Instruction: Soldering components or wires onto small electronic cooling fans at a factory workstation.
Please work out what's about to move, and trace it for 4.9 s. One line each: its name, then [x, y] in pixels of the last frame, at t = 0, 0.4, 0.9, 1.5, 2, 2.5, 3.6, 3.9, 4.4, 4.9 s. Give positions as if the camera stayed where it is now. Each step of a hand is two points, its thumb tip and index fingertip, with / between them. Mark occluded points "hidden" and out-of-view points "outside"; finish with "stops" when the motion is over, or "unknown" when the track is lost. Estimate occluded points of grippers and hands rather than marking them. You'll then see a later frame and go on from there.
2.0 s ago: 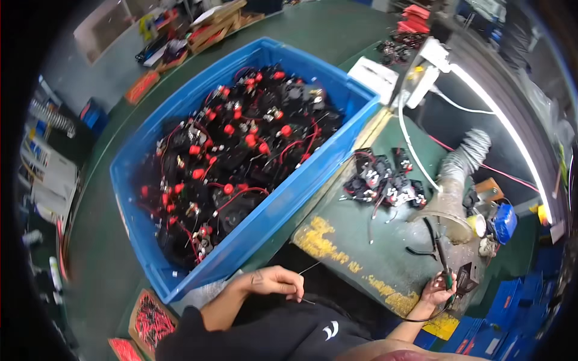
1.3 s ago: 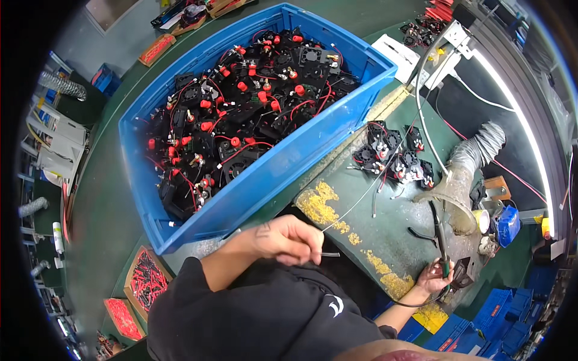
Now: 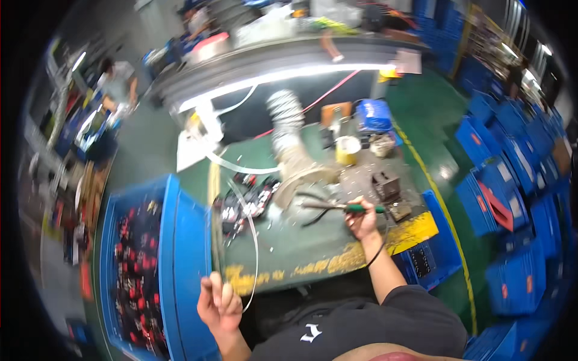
silver solder wire: [248, 304] [243, 294] [238, 301] hidden hidden hidden hidden hidden hidden [225, 296]
black cooling fan assembly with red terminal: hidden hidden hidden hidden hidden hidden [129, 229] [93, 233] [249, 231] [257, 237]
bunch of black cooling fan assemblies: hidden hidden hidden hidden hidden hidden [136, 239] [104, 245] [268, 239] [271, 246]
left hand: [200, 281]/[209, 283] [199, 269]/[211, 271] [207, 287]/[216, 293] [216, 336]/[197, 295] [136, 228]/[116, 210] [164, 226]/[142, 201] [141, 238]/[124, 233] [93, 231]/[86, 222] [255, 238]/[236, 223] [268, 241]/[254, 236]

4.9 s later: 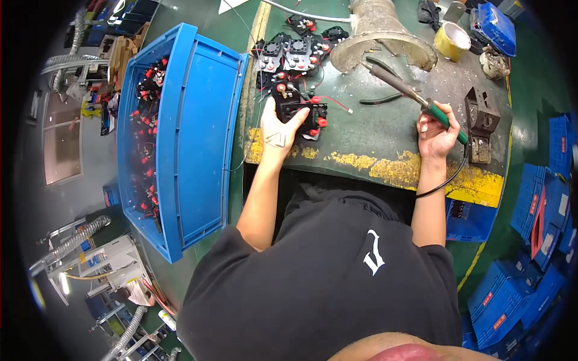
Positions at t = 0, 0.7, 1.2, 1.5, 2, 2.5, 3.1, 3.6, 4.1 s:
green-handled soldering iron: [421, 101] [429, 100] [440, 91] [435, 87] [445, 94] [452, 98] [445, 98] [457, 82] [454, 74]
black cooling fan assembly with red terminal: [294, 101] [297, 114] [349, 99] [378, 104] [384, 105] [389, 69] [382, 69] stops
bunch of black cooling fan assemblies: [304, 121] [290, 121] stops
left hand: [307, 109]/[292, 99] [290, 129]/[289, 114] [344, 74]/[342, 74] [388, 86]/[379, 80] [390, 120]/[383, 82] [389, 83]/[397, 51] [379, 87]/[378, 66] [266, 150]/[263, 140] [280, 189]/[278, 184]
right hand: [452, 114]/[435, 102] [461, 114]/[442, 101] [467, 108]/[450, 92] [462, 107]/[447, 92] [470, 116]/[456, 99] [474, 124]/[463, 106] [470, 122]/[456, 103] [493, 107]/[473, 86] [490, 101]/[469, 76]

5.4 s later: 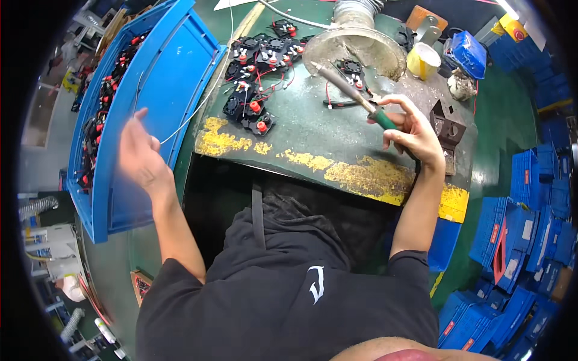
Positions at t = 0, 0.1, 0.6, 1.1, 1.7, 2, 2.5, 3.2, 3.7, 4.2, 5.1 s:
green-handled soldering iron: [366, 104] [382, 99] [423, 104] [425, 102] [412, 113] stops
silver solder wire: [154, 143] [196, 59] [347, 73] [344, 63] [346, 81] [348, 81] stops
left hand: [139, 125]/[152, 117] [180, 79]/[189, 67] [337, 84]/[339, 78] [336, 78]/[340, 69] [336, 96]/[340, 86] [337, 95]/[342, 84] [340, 95]/[342, 87] [342, 94]/[344, 86] [343, 93]/[343, 87] [341, 90]/[346, 81] [341, 87]/[344, 82]
right hand: [385, 135]/[382, 105] [397, 130]/[395, 103] [441, 130]/[442, 109] [437, 120]/[439, 102] [425, 129]/[427, 111] stops

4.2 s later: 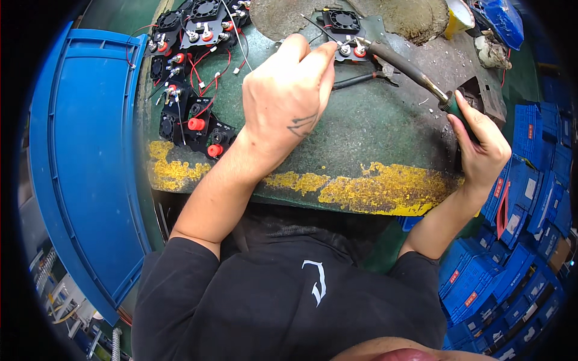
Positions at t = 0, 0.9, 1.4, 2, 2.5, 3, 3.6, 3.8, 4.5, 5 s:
silver solder wire: [345, 43] [347, 43] [348, 43] [348, 43] [348, 42] [348, 42] [341, 38] [340, 38] [331, 41] [333, 42]
left hand: [330, 61]/[336, 45] [330, 57]/[333, 47] [332, 59]/[335, 47] [330, 58]/[335, 46] [330, 60]/[335, 48] [330, 57]/[336, 45] [326, 54]/[327, 44] [325, 55]/[326, 45] [320, 51]/[322, 42] unknown

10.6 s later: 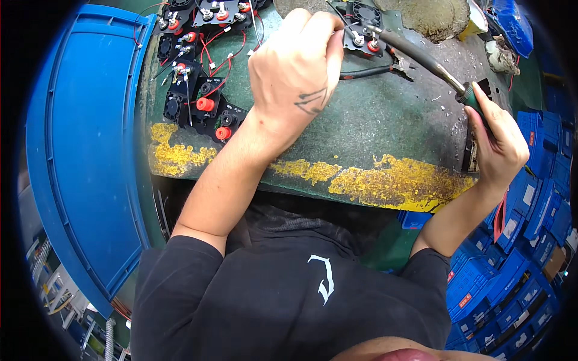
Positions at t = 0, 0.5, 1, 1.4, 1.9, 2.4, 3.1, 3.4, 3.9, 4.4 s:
green-handled soldering iron: [454, 83] [455, 71] [452, 61] [462, 64] [461, 59] [456, 57] [452, 59] [453, 60] [448, 58] [444, 57]
silver solder wire: [348, 26] [332, 24] [317, 23] [314, 18] [309, 10] [217, 36] [165, 10] [158, 17] [54, 89] [37, 147]
black cooling fan assembly with red terminal: [364, 28] [364, 28] [364, 28] [361, 26] [360, 32] [284, 74] [181, 8] stops
left hand: [341, 34]/[340, 25] [339, 38]/[328, 34] [338, 42]/[324, 40] [339, 35]/[318, 36] [333, 24]/[311, 37] [225, 59]/[206, 83] [160, 17]/[156, 37] [148, 21]/[142, 28] unknown
right hand: [468, 107]/[476, 86] [467, 95]/[476, 77] [464, 87]/[475, 69] [468, 88]/[483, 72] [468, 84]/[482, 67] [467, 84]/[480, 67] [465, 86]/[476, 68] [466, 87]/[478, 70] [460, 85]/[471, 66] [459, 86]/[469, 68]

